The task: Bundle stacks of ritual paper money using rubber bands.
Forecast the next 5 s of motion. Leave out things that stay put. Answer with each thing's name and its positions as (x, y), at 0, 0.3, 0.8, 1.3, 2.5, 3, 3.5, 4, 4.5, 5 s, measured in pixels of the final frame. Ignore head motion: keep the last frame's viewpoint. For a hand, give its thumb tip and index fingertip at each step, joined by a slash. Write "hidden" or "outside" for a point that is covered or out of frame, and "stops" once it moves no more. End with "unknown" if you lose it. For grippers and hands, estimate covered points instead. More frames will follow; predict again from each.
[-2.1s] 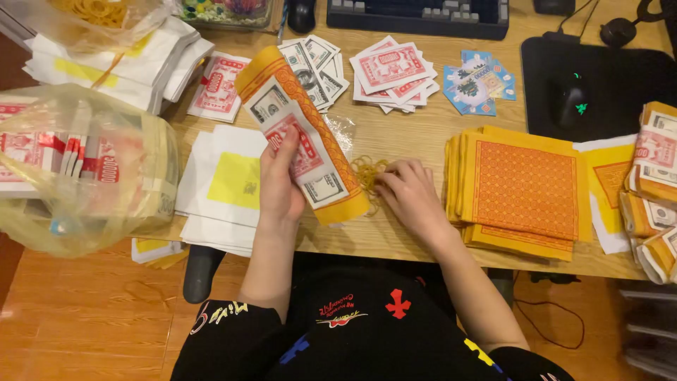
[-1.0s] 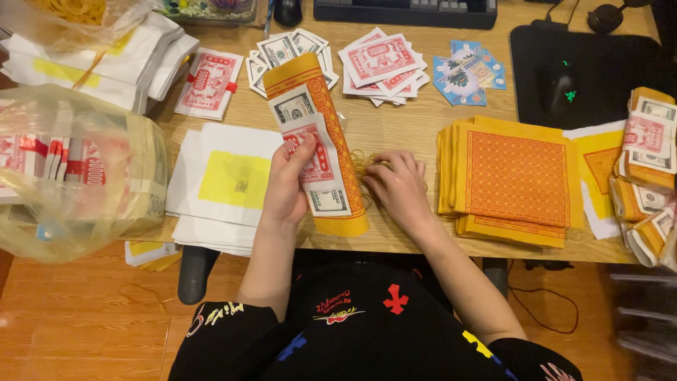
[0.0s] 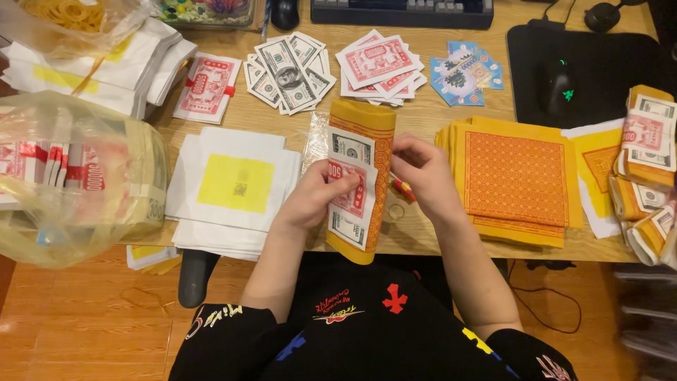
orange paper bundle with dollar and red notes: (358, 182) (353, 174) (352, 176) (356, 178) (379, 131) (393, 157) (418, 132) (390, 121) (417, 113) (393, 130)
thin yellow rubber band: (391, 155) (387, 156) (386, 159) (415, 184) hidden hidden hidden hidden hidden hidden
left hand: (364, 173)/(364, 175) (361, 165)/(361, 168) (360, 168)/(361, 170) (364, 169)/(362, 171) (404, 158)/(389, 160) (332, 185)/(369, 150) (389, 149)/(380, 95) (376, 113)/(378, 119) (402, 133)/(379, 91) (380, 118)/(386, 107)
right hand: (384, 158)/(383, 150) (384, 161)/(383, 153) (386, 160)/(384, 157) (432, 173)/(416, 147) (400, 154)/(408, 114) (381, 163)/(400, 146) (416, 148)/(439, 128) (417, 135)/(412, 121) (429, 118)/(423, 124) (392, 172)/(397, 160)

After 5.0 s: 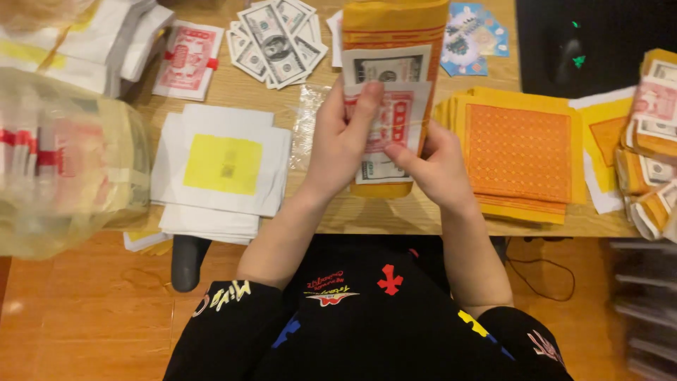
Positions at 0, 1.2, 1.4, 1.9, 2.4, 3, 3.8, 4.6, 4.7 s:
orange paper bundle with dollar and red notes: (389, 101) (675, 106) outside hidden hidden hidden (657, 100) stops
white joss paper sheets with yellow square: (223, 164) (223, 164) (223, 164) (223, 164) (223, 164) (223, 145) (412, 147) (404, 140) (403, 145)
orange patterned joss paper sheet: (517, 151) (517, 151) (517, 151) (517, 151) (517, 151) (519, 131) (462, 44) (434, 51) (435, 59)
left hand: (375, 87)/(382, 74) (336, 128)/(346, 126) (309, 123)/(318, 119) (187, 132)/(194, 120) (202, 204)/(229, 157) (212, 175)/(217, 141) (382, 112)/(382, 102) (378, 108)/(366, 97) (372, 105)/(326, 59)
right hand: (389, 148)/(395, 135) (640, 107)/(670, 110) (627, 113)/(637, 107) (522, 196)/(509, 157) (528, 184)/(510, 149) (532, 177)/(517, 150) (486, 138)/(498, 97) (454, 136)/(471, 99) (454, 139)/(469, 108)

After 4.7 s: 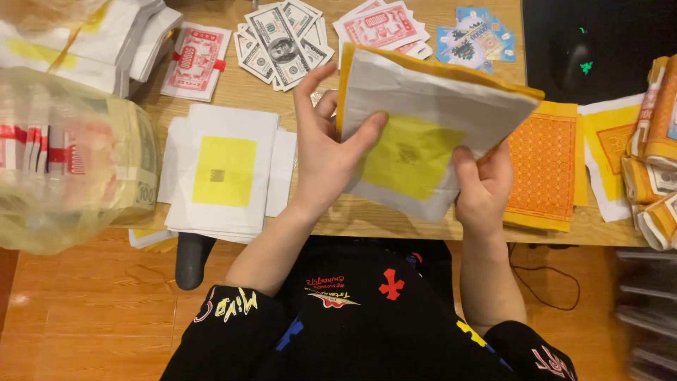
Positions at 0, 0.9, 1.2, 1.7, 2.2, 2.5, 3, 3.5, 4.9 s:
white joss paper sheets with yellow square: (410, 155) (440, 192) (430, 162) (436, 171) (441, 181) (410, 149) hidden hidden hidden
orange patterned joss paper sheet: (444, 70) (445, 148) (448, 96) (445, 222) (403, 181) (378, 149) (387, 147) (329, 116) (355, 140)
left hand: (381, 116)/(335, 70) (366, 194)/(342, 176) (364, 171)/(374, 134) (324, 236)/(370, 207) (414, 158)/(423, 154) (370, 128)/(372, 123) (382, 146)/(382, 130) (324, 112)/(327, 99) (351, 132)/(357, 122)
right hand: (462, 149)/(478, 118) (499, 175)/(493, 156) (492, 153)/(505, 108) (508, 189)/(485, 193) (442, 115)/(423, 83) (488, 79)/(447, 68) (396, 123)/(407, 88) (478, 47)/(471, 41) (474, 67)/(472, 44)

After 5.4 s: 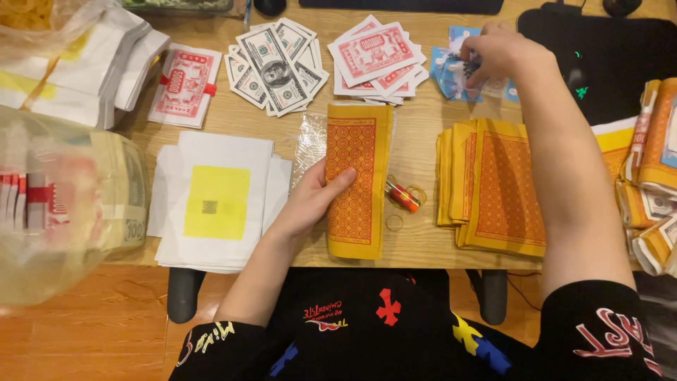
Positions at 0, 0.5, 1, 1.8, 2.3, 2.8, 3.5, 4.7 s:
orange patterned joss paper sheet: (355, 180) (355, 182) (359, 183) (351, 175) (348, 173) (331, 150) (188, 138) (240, 152)
blue ritual banknote: (474, 70) (480, 66) (490, 63) (482, 60) (477, 58) (354, 157) (170, 142) (223, 169)
imitation hundred-dollar note: (272, 70) (272, 70) (272, 70) (272, 70) (272, 70) (272, 70) (256, 61) (268, 104)
left hand: (352, 171)/(360, 159) (353, 174)/(360, 159) (354, 175)/(361, 161) (348, 166)/(354, 154) (346, 163)/(351, 150) (332, 141)/(330, 126) (190, 143)/(184, 129) (251, 159)/(240, 129)
right hand: (471, 89)/(465, 59) (468, 79)/(484, 67) (501, 72)/(515, 75) unknown

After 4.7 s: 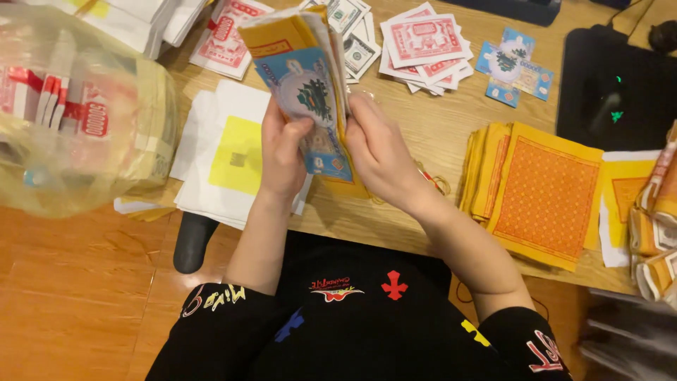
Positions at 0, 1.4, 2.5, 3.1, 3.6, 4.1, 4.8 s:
white joss paper sheets with yellow square: hidden hidden hidden (413, 98) (410, 89) (416, 96) (425, 105)
orange patterned joss paper sheet: (301, 106) (310, 95) (369, 133) (401, 171) (404, 156) (361, 128) (404, 173)
blue ritual banknote: (307, 111) (311, 98) (371, 128) (389, 148) (404, 161) (357, 130) (400, 180)
red and white ritual banknote: (425, 39) (451, 11) (415, 135) (401, 177) (410, 167) (374, 140) (404, 186)
thin yellow rubber band: hidden hidden hidden hidden hidden (393, 150) (438, 166)
left hand: (307, 116)/(301, 84) (310, 105)/(304, 78) (368, 117)/(367, 101) (390, 150)/(406, 132) (401, 160)/(396, 137) (351, 125)/(351, 100) (403, 165)/(402, 160)
right hand: (355, 116)/(337, 112) (479, 23)/(478, 17) (412, 193)/(411, 125) (435, 242)/(413, 173) (409, 162)/(426, 156) (394, 161)/(399, 150) (422, 171)/(422, 165)

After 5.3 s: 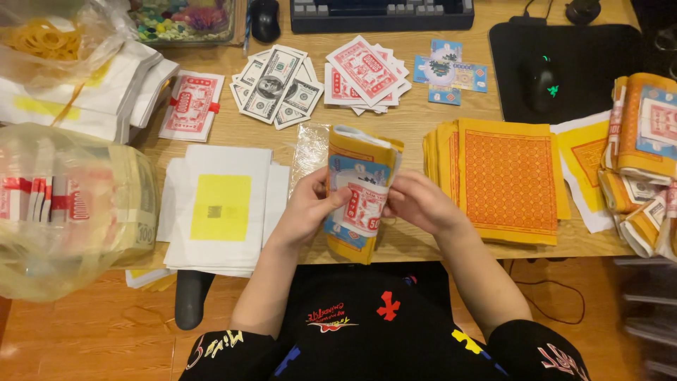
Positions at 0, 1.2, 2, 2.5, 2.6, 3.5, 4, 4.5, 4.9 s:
white joss paper sheets with yellow square: (365, 138) (333, 121) (321, 143) (421, 99) (439, 91) hidden hidden hidden hidden
orange patterned joss paper sheet: (358, 196) (345, 131) (350, 156) (410, 147) (401, 133) (365, 131) (388, 132) (347, 146) (474, 137)
blue ritual banknote: (355, 199) hidden hidden (391, 167) (392, 147) (367, 135) (391, 135) (350, 155) (474, 137)
red and white ritual banknote: (362, 206) hidden (366, 131) (384, 170) (385, 155) (369, 145) (396, 143) (369, 167) (485, 146)
left hand: (357, 188)/(356, 179) (386, 174)/(363, 168) (342, 226)/(368, 168) (304, 159)/(325, 131) (317, 141)/(333, 130) (338, 116)/(352, 93) (371, 144)/(377, 130) (339, 147)/(344, 136) (364, 163)/(362, 135)
right hand: (387, 178)/(390, 191) (369, 149)/(381, 124) (383, 149)/(381, 157) (402, 154)/(419, 141) (406, 143)/(423, 128) (385, 152)/(383, 162) (406, 131)/(399, 139) (373, 206)/(372, 194) (507, 183)/(523, 184)

